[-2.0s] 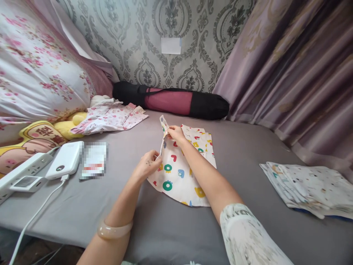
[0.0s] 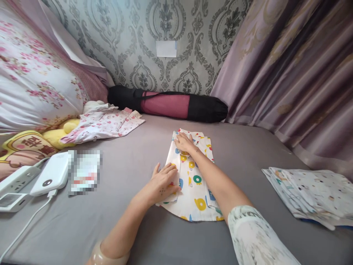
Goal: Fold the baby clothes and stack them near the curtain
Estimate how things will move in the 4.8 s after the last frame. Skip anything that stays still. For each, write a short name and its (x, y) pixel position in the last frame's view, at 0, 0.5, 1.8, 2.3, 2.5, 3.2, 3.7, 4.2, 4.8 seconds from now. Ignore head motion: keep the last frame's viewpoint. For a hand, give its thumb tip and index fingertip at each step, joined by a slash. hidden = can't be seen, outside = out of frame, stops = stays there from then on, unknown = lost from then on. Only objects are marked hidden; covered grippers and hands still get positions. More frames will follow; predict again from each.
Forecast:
left hand: (180, 188)/(181, 175) (181, 194)/(179, 171) (181, 185)/(179, 172) (180, 185)/(179, 171) (180, 185)/(178, 171) (182, 189)/(180, 175) (183, 189)/(180, 176) (157, 159)/(159, 157) (155, 160)/(157, 158)

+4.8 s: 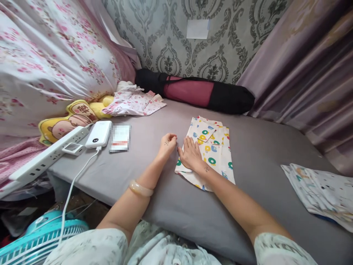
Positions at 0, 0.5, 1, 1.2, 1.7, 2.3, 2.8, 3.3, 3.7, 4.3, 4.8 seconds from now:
white baby shirt with colorful letter print: (207, 153) (207, 153) (207, 153) (207, 153) (207, 153) (208, 153) (209, 152) (210, 147) stops
left hand: (176, 138)/(177, 137) (176, 138)/(177, 137) (194, 152)/(195, 147) (201, 163)/(199, 152) (201, 179)/(198, 168) (196, 173)/(193, 176) (184, 172)/(194, 168) (184, 159)/(184, 160) (188, 152)/(182, 155) (187, 149)/(184, 146) (200, 170)/(205, 155)
right hand: (179, 147)/(185, 138) (176, 158)/(180, 147) (211, 159)/(214, 148) (214, 163)/(216, 152) (220, 169)/(219, 171) (216, 196)/(216, 181) (233, 181)/(225, 181) (232, 174)/(233, 179) (232, 167)/(231, 169) (238, 166)/(234, 162) (210, 175)/(204, 159)

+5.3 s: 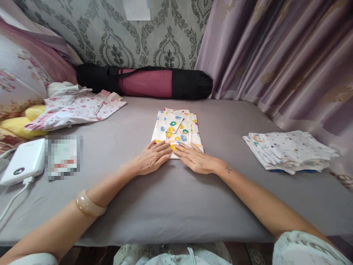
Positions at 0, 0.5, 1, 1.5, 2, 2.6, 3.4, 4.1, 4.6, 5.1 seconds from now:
white baby shirt with colorful letter print: (177, 134) (177, 134) (177, 134) (177, 134) (177, 135) (177, 132) (177, 149) (176, 138) stops
left hand: (169, 158)/(174, 150) (169, 156)/(174, 144) (169, 157)/(175, 147) (166, 161)/(173, 150) (166, 158)/(165, 158) (154, 151)/(163, 147) unknown
right hand: (180, 160)/(172, 151) (182, 161)/(172, 152) (185, 165)/(175, 155) (188, 164)/(180, 153) (186, 161)/(180, 150) (202, 154)/(188, 145) (209, 168)/(198, 166) (196, 129)/(195, 131) (197, 129)/(197, 130) (197, 131)/(194, 130)

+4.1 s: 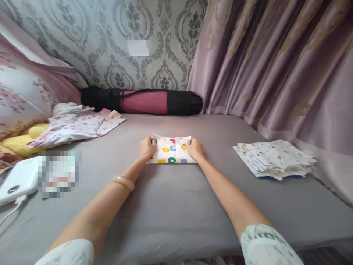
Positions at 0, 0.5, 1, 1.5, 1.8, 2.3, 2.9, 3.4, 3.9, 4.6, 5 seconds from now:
left hand: (155, 139)/(155, 143) (154, 140)/(153, 142) (154, 140)/(151, 142) (159, 139)/(154, 139) (170, 145)/(169, 139) (170, 146)/(169, 140) (169, 145)/(161, 138) (165, 144)/(158, 138) (160, 139)/(156, 134) (155, 140)/(157, 135) (148, 140)/(151, 133)
right hand: (190, 141)/(189, 143) (191, 141)/(191, 142) (191, 143)/(188, 142) (185, 138)/(186, 133) (173, 145)/(172, 137) (173, 145)/(171, 139) (177, 143)/(182, 138) (184, 143)/(188, 138) (173, 143)/(177, 137) (163, 146)/(167, 139) (160, 144)/(164, 139)

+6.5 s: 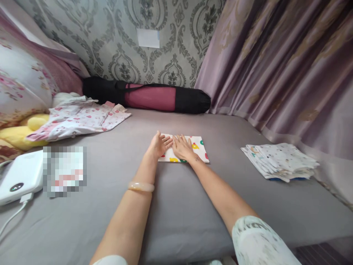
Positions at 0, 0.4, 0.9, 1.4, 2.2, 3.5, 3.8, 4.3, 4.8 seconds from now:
white baby shirt with colorful letter print: (183, 149) (183, 149) (183, 149) (183, 149) (183, 149) (181, 150) (182, 148) (190, 144) (188, 117)
left hand: (159, 131)/(165, 133) (160, 131)/(166, 134) (161, 133)/(165, 136) (163, 135)/(167, 136) (164, 137)/(167, 137) (170, 137)/(171, 132) (174, 136)/(175, 133) (182, 126)/(183, 122) (174, 114)/(176, 109)
right hand: (173, 144)/(173, 137) (183, 142)/(184, 135) (189, 142)/(189, 137) (193, 144)/(194, 138) (176, 157)/(175, 145) (191, 140)/(187, 136) (191, 140)/(188, 133) (206, 136)/(201, 135) (205, 117)/(198, 116)

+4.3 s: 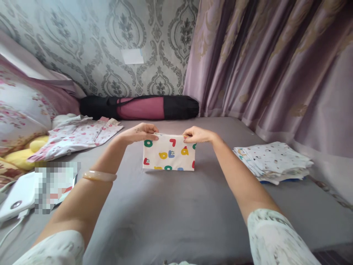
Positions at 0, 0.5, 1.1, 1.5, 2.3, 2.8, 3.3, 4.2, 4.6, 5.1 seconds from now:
white baby shirt with colorful letter print: (169, 152) (166, 127) (166, 151) stops
left hand: (159, 137)/(160, 132) (151, 126)/(154, 121) (148, 163)/(156, 161) (146, 164)/(155, 161) (165, 148)/(165, 142) (165, 147)/(164, 142) (163, 146)/(155, 141) (159, 147)/(156, 142) (164, 148)/(160, 142) (162, 147)/(162, 142)
right hand: (186, 143)/(183, 142) (183, 126)/(178, 124) (183, 162)/(175, 161) (183, 162)/(175, 162) (167, 150)/(166, 142) (168, 147)/(170, 141) (172, 146)/(180, 141) (173, 147)/(177, 141) (167, 148)/(170, 141) (166, 147)/(167, 140)

